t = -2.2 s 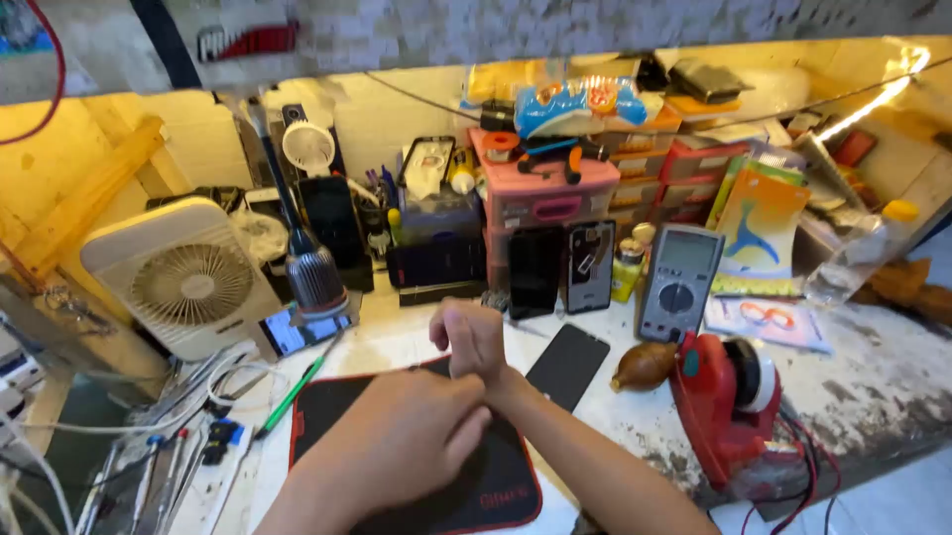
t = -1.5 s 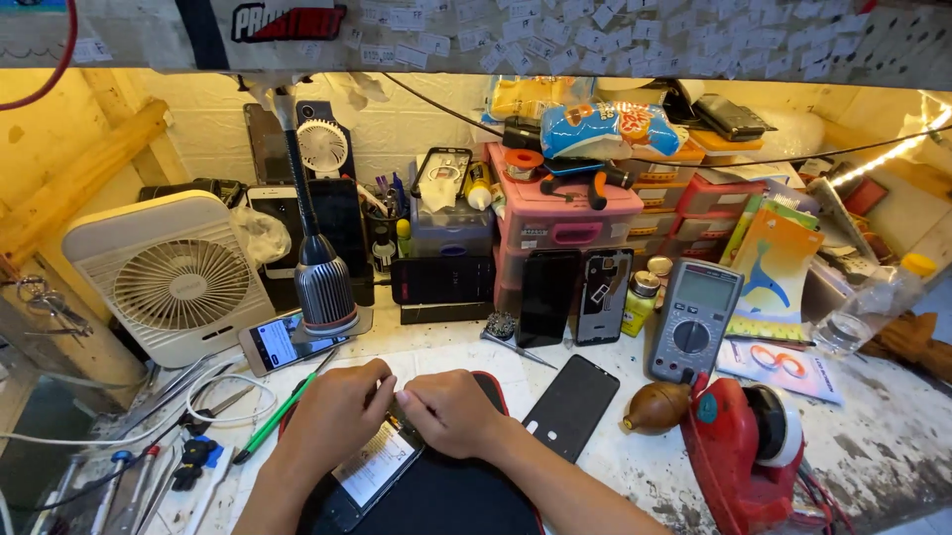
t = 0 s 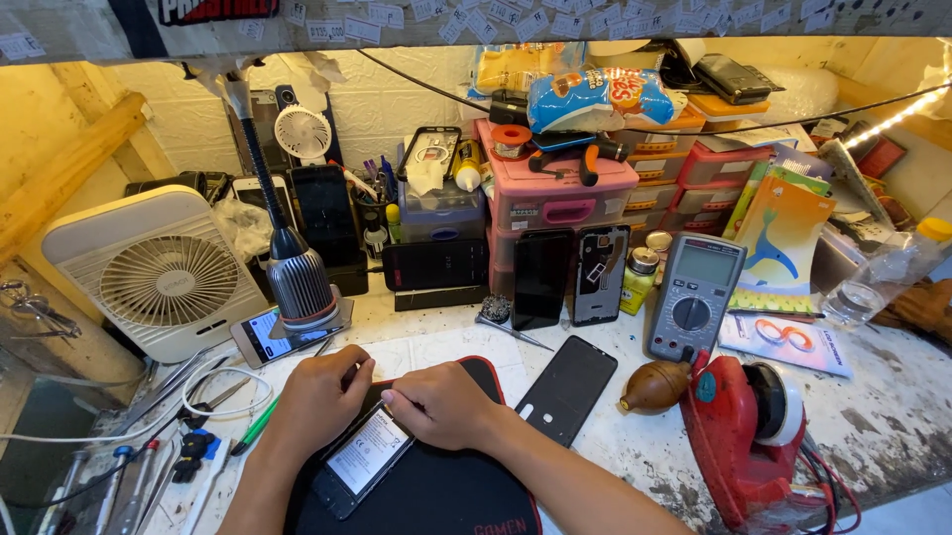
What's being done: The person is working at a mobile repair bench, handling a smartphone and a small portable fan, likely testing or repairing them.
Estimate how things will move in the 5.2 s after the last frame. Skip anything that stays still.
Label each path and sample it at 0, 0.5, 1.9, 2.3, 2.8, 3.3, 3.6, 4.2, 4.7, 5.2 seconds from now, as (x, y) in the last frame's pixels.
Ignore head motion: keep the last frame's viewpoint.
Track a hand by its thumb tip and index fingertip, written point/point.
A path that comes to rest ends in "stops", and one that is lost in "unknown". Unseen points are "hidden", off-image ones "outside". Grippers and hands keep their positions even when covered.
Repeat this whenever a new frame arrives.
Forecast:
black smartphone with exposed battery: (366, 456) (366, 457) (365, 447) (356, 422) (375, 364) (397, 381) (393, 391) (393, 399) stops
left hand: (371, 368)/(367, 376) (371, 368)/(369, 374) (353, 386)/(355, 394) (371, 385)/(373, 373) (365, 356)/(372, 342) (385, 365)/(392, 346) (378, 360)/(385, 339) stops
right hand: (386, 397)/(414, 417) (386, 394)/(413, 418) (402, 449)/(374, 377) (395, 417)/(362, 351) (394, 371)/(401, 315) (419, 335)/(408, 339) (413, 342)/(406, 347) stops

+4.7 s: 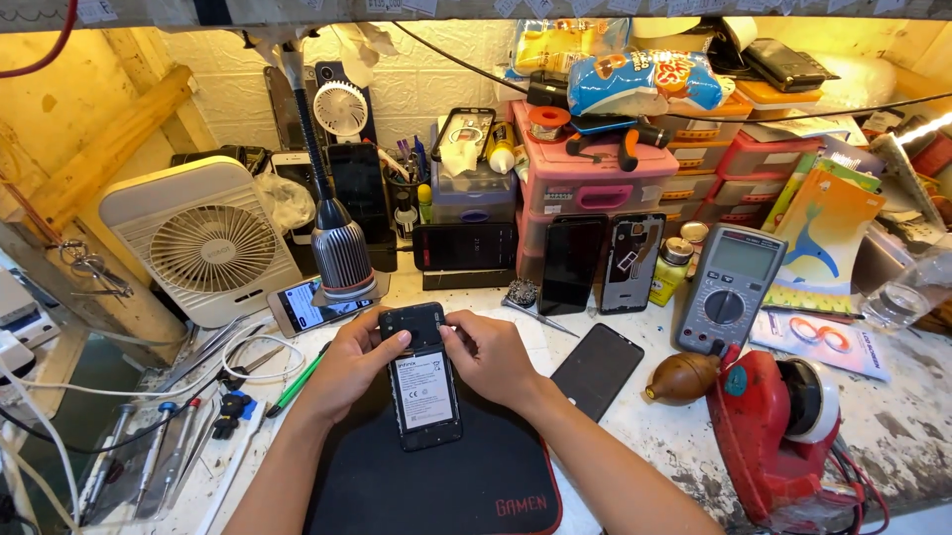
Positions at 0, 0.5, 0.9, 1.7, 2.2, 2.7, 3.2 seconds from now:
black smartphone with exposed battery: (421, 377) (422, 378) (423, 381) (422, 379) (416, 389) (420, 411) (424, 421)
left hand: (406, 335)/(414, 317) (408, 334)/(417, 321) (410, 339)/(417, 324) (406, 337)/(413, 326) (399, 332)/(408, 315) (409, 341)/(412, 343) (414, 348)/(416, 350)
right hand: (444, 328)/(440, 329) (442, 327)/(441, 330) (663, 195)/(577, 173) (561, 206)/(531, 195) (437, 332)/(433, 309) (435, 337)/(429, 317) (437, 342)/(429, 327)

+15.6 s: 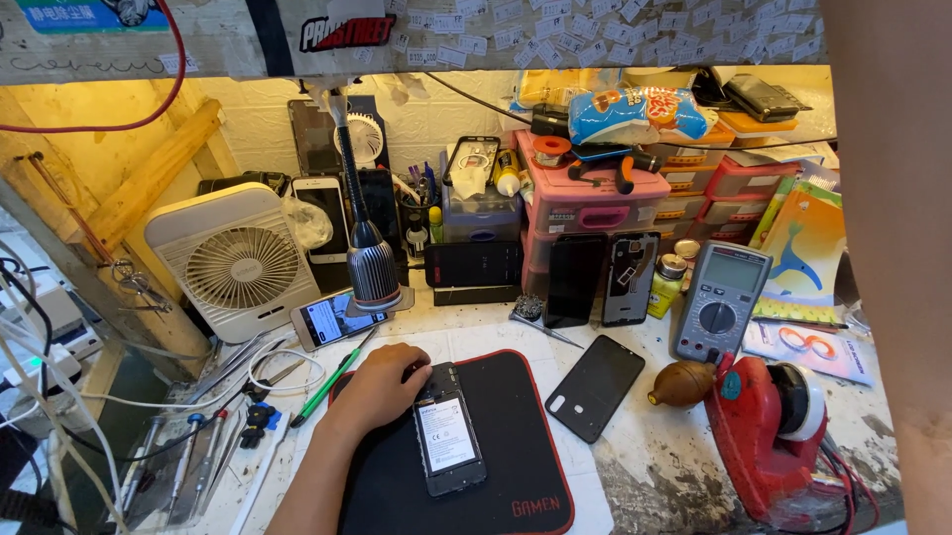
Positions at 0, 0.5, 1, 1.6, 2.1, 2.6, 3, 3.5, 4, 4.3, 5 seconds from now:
black smartphone with exposed battery: (445, 429) (446, 432) (432, 453) stops
small white handheld fan with red cable: hidden hidden (493, 396) (458, 345) (455, 348) (457, 353) (456, 354) (452, 360) stops
left hand: (428, 369)/(431, 365) (428, 370)/(432, 364) (424, 357)/(432, 368) (448, 384)/(464, 370) (462, 392)/(466, 356) (466, 397)/(462, 345) (466, 398)/(462, 345) (470, 410)/(463, 347) (468, 411)/(462, 349) (462, 408)/(463, 358) (463, 407)/(464, 358)

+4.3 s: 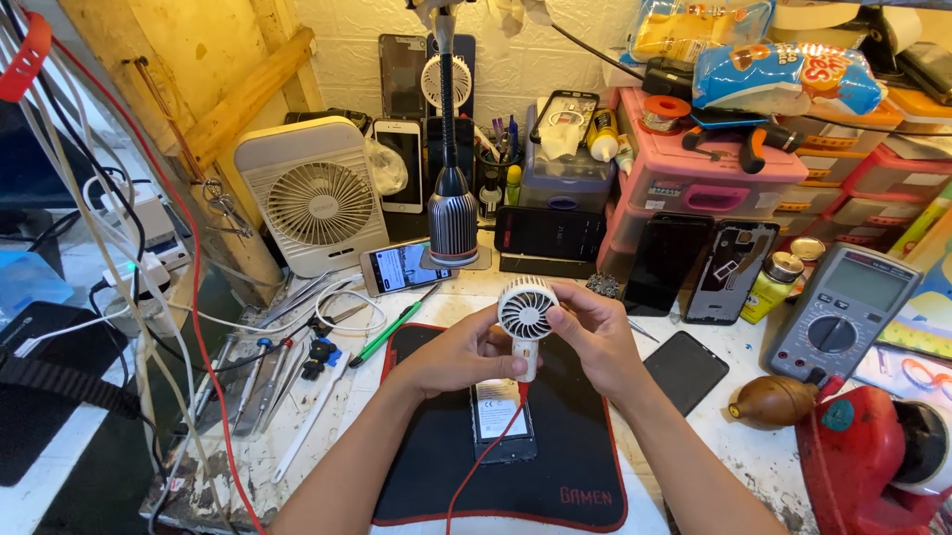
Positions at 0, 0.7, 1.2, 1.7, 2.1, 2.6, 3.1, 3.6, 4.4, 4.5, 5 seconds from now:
left hand: (533, 373)/(538, 322) (533, 372)/(538, 323) (542, 371)/(538, 320) (513, 321)/(513, 286) (515, 324)/(513, 286) (527, 340)/(526, 294) (525, 342)/(527, 311) (525, 347)/(525, 314) (544, 358)/(527, 297) (541, 358)/(524, 295) (537, 350)/(523, 291)
right hand: (546, 307)/(529, 283) (543, 314)/(529, 288) (553, 298)/(534, 279) (578, 278)/(536, 272) (543, 298)/(517, 351) (559, 296)/(531, 360) (563, 295)/(528, 355) (562, 295)/(528, 352) (559, 292)/(524, 347) (559, 292)/(525, 346) (559, 291)/(525, 337)

